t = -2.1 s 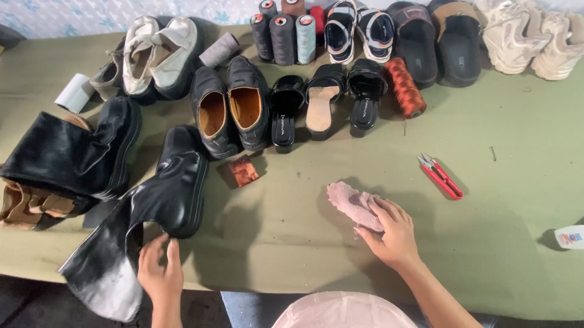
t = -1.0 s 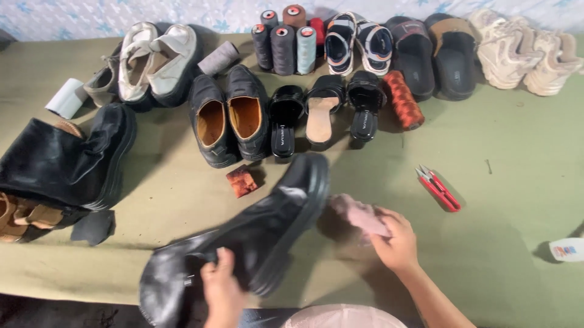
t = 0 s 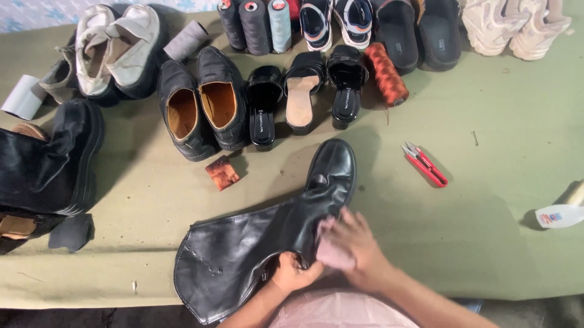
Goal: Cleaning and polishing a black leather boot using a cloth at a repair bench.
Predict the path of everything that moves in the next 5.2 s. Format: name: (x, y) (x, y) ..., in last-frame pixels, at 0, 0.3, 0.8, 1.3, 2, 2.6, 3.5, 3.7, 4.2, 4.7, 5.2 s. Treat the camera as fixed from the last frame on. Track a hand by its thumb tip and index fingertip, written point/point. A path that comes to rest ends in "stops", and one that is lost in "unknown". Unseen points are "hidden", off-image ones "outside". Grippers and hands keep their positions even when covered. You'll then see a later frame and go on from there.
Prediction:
black leather boot: (269, 232) (269, 230) (268, 228) (265, 229) (266, 231) (272, 231) (276, 219) stops
pink cloth: (333, 246) (334, 164) (343, 222) (343, 222) (343, 222) (343, 222) (355, 218) (367, 219) (347, 242) (363, 277) (372, 268)
white glue bottle: (559, 216) (559, 216) (559, 216) (568, 211) (539, 170) (457, 104) stops
left hand: (324, 260)/(308, 269) (324, 253)/(296, 269) (323, 254)/(296, 271) (320, 254)/(300, 267) (319, 257)/(295, 271) (317, 264)/(289, 254) (319, 256)/(300, 242) (315, 278)/(307, 284) (348, 258)/(343, 240) (366, 278)/(346, 284) (356, 261)/(349, 227)
right hand: (340, 251)/(329, 225) (336, 184)/(338, 156) (356, 260)/(370, 209) (553, 204)/outside (512, 167)/(527, 175) (438, 107)/(449, 111) (352, 223)/(360, 211) (370, 228)/(374, 213) (348, 252)/(347, 232) (365, 304)/(347, 238) (370, 261)/(367, 253)

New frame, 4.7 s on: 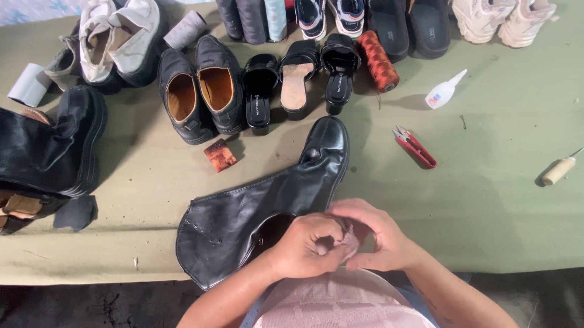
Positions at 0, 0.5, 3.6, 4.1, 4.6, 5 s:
pink cloth: (345, 241) (354, 234) hidden hidden outside (475, 155)
left hand: (349, 243)/(329, 248) (338, 226)/(333, 197) (277, 211)/(278, 198) (280, 212)/(279, 198) (285, 227)/(274, 200) (285, 234)/(268, 215)
right hand: (347, 266)/(332, 209) (354, 230)/(351, 224) unknown

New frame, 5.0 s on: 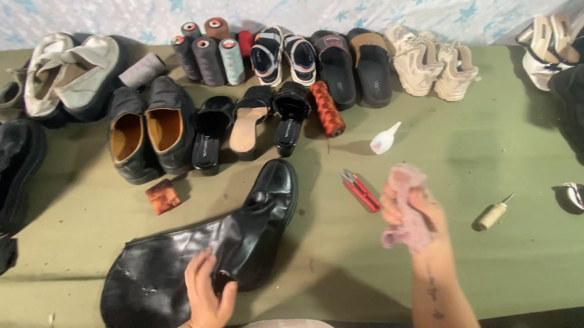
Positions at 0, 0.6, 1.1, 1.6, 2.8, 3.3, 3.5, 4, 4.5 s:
black leather boot: (210, 248) (215, 240) (212, 232) (230, 223) (224, 235) (221, 242) (219, 246) (215, 255) (209, 221)
pink cloth: (408, 208) (299, 215) (299, 229) (273, 252) (243, 237) (224, 258) (234, 248) (278, 253) (247, 277)
left hand: (235, 284)/(216, 262) (240, 294)/(224, 273) (157, 244)/(199, 226) (242, 261)/(247, 255) (199, 216)/(221, 193) unknown
right hand: (414, 196)/(395, 195) (295, 200)/(294, 206) (292, 214)/(293, 211) (274, 238)/(268, 227) (237, 247)/(240, 242) (233, 267)/(230, 266) (245, 257)/(234, 243) (276, 251)/(275, 253) (249, 273)/(248, 266)

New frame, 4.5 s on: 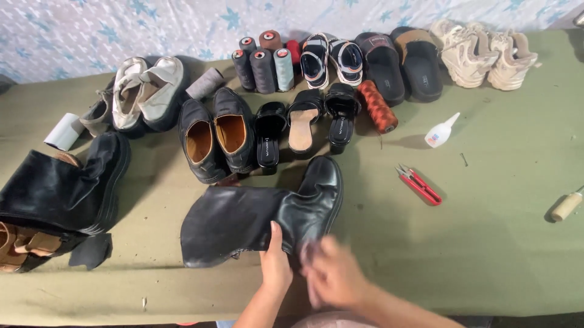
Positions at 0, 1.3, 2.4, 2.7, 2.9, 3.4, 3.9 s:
pink cloth: (311, 264) (314, 195) (315, 238) (324, 162) (318, 181) (312, 175) (313, 158)
left hand: (274, 225)/(274, 218) (289, 236)/(281, 218) (291, 239)/(284, 221) (291, 238)/(286, 221) (291, 240)/(285, 221) (292, 238)/(280, 221) (292, 237)/(285, 220)
right hand: (313, 261)/(312, 255) (316, 208)/(317, 208) (323, 242)/(313, 234) (321, 173)/(321, 167) (321, 189)/(317, 184) (313, 190)/(310, 175) (313, 169)/(311, 157)

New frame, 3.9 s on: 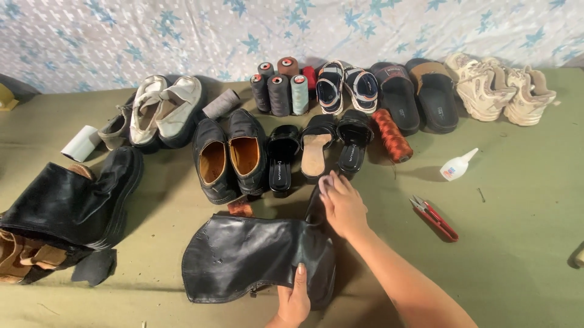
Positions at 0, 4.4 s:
pink cloth: (326, 185) (321, 238)
right hand: (325, 196)/(324, 184) (321, 249)/(317, 230)

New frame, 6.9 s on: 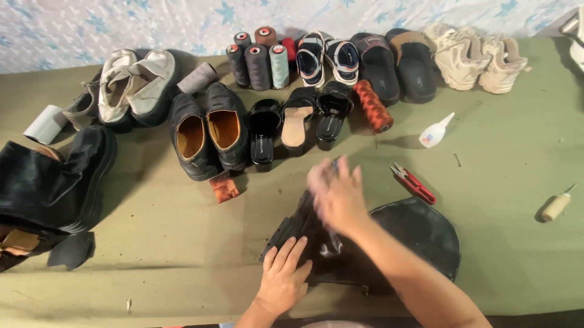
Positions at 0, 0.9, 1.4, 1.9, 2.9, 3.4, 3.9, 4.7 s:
black leather boot: (351, 251) (355, 250) (341, 251) (336, 241) (355, 241) (351, 238) (346, 233) (264, 228)
pink cloth: (319, 180) (310, 185) (324, 162) (318, 155) (286, 220) (266, 216) (284, 247) hidden
left hand: (301, 269)/(308, 269) (297, 271)/(302, 269) (297, 268)/(306, 263) (295, 265)/(303, 258) (299, 261)/(292, 245) (286, 246)/(267, 224) (277, 246)/(262, 215) (279, 272)/(281, 239)
right hand: (323, 190)/(320, 164) (312, 192)/(309, 176) (322, 166)/(325, 142) (316, 156)/(316, 140) (285, 231)/(278, 201) (272, 228)/(266, 211) (289, 256)/(281, 241) (273, 273)/(265, 253)

